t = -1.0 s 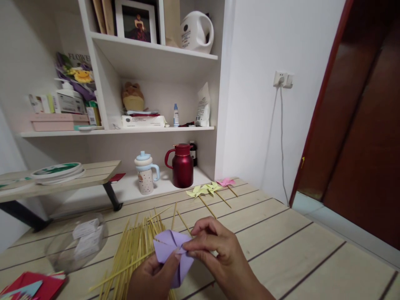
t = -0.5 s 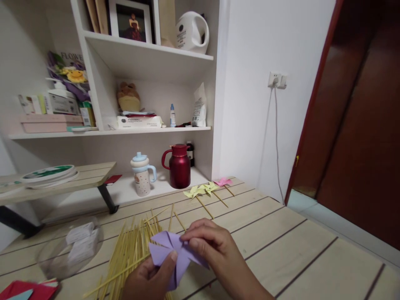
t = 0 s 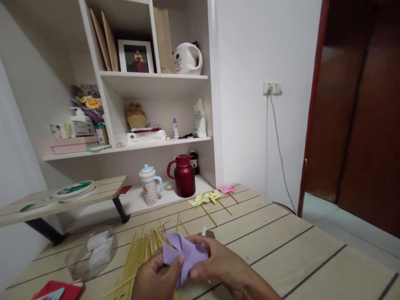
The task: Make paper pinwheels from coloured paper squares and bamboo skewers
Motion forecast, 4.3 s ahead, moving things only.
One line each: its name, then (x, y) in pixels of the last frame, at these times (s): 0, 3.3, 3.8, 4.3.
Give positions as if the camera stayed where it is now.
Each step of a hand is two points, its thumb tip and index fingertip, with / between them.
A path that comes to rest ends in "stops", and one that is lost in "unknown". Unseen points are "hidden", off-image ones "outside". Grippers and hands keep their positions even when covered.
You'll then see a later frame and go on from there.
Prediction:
purple paper pinwheel: (184, 256) (185, 247) (186, 256) (195, 273)
right hand: (191, 280)/(183, 244) (188, 251)/(186, 241) (190, 254)/(186, 250) (195, 267)/(186, 235)

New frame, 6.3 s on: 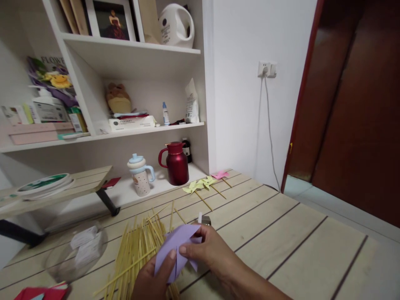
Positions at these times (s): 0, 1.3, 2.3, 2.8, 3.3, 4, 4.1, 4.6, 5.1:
purple paper pinwheel: (176, 249) (182, 255) (181, 237) (176, 245) (166, 248) (165, 253) (166, 253) (159, 251) (164, 250)
right hand: (180, 251)/(180, 237) (184, 258)/(183, 245) (186, 234)/(186, 232) (183, 244)/(184, 233) (193, 220)/(194, 225) (186, 229)/(188, 233) (185, 234)/(187, 233) (178, 261)/(176, 254) (178, 263)/(177, 257)

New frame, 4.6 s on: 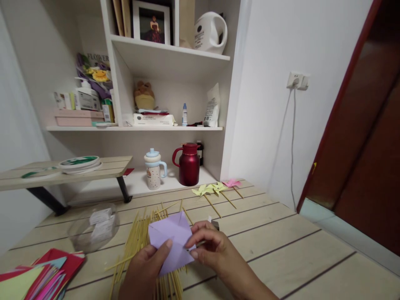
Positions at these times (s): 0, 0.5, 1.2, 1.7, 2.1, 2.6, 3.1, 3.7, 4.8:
purple paper pinwheel: (172, 241) (176, 242) (181, 244) (179, 245) (179, 245) (180, 244) (177, 242) (190, 251) (201, 235)
left hand: (178, 240)/(178, 256) (183, 243)/(181, 255) (188, 251)/(187, 260) (184, 250)/(186, 254) (187, 250)/(188, 254) (186, 248)/(187, 254) (182, 246)/(180, 262) (192, 255)/(187, 256) (189, 246)/(178, 236)
right hand: (190, 255)/(189, 248) (190, 257)/(189, 251) (188, 256)/(190, 255) (190, 248)/(197, 255) (192, 247)/(197, 253) (190, 247)/(195, 254) (202, 225)/(203, 215) (189, 268)/(188, 239) (202, 235)/(198, 232)

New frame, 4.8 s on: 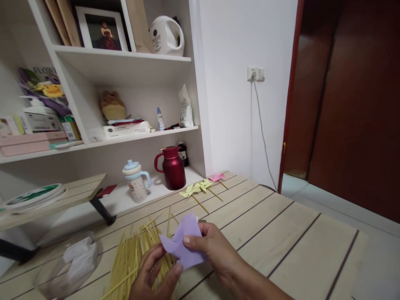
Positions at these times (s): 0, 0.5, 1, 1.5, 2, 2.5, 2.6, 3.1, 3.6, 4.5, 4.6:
purple paper pinwheel: (185, 242) (178, 257) (176, 257) (163, 257) (153, 259) (162, 258) (159, 257) stops
left hand: (174, 258)/(165, 249) (179, 262)/(172, 255) (173, 258)/(172, 259) (165, 264)/(167, 267) (155, 257)/(155, 279) (165, 258)/(171, 267) (170, 269)/(167, 275) (161, 261)/(163, 268) unknown
right hand: (183, 244)/(181, 241) (177, 257)/(176, 251) (177, 258)/(176, 253) (187, 223)/(189, 231) (169, 266)/(178, 257) (168, 269)/(174, 258) (168, 266)/(173, 260) (165, 274)/(175, 268) (166, 274)/(177, 260) (171, 266)/(175, 233) (173, 263)/(174, 222)

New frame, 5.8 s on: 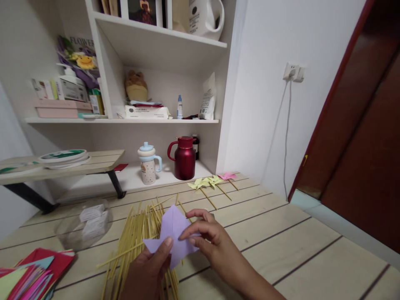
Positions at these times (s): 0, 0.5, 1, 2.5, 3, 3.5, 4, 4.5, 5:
purple paper pinwheel: (173, 237) (176, 238) (177, 237) (179, 239) (179, 239) (177, 238) (180, 240) (182, 248) (184, 250)
left hand: (173, 234)/(179, 250) (176, 236)/(181, 248) (176, 238)/(180, 250) (179, 240)/(181, 248) unknown
right hand: (189, 239)/(181, 240) (183, 244)/(183, 246) (188, 238)/(181, 241) (187, 237)/(186, 243) (192, 237)/(189, 241) (189, 239)/(186, 244) (187, 241)/(188, 214) (189, 247)/(186, 216) (192, 239)/(189, 245)

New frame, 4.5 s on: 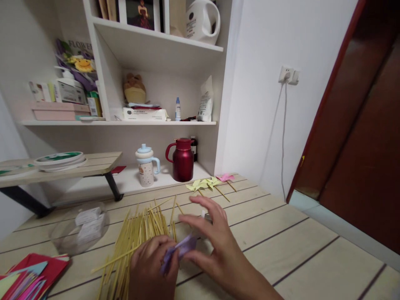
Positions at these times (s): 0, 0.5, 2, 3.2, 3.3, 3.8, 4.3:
purple paper pinwheel: (179, 250) (180, 252) (184, 246) (161, 235) (161, 235) (161, 237) (157, 238)
left hand: (175, 248)/(176, 248) (174, 257)/(181, 253) (189, 246)/(183, 242) (157, 229)/(162, 238) (156, 229)/(163, 236) (160, 232)/(165, 236) (161, 250)/(159, 239)
right hand: (186, 249)/(182, 218) (189, 241)/(185, 247) (188, 247)/(196, 247) (189, 235)/(193, 232) (186, 239)/(189, 236) (184, 241)/(189, 240) (177, 247)/(176, 246)

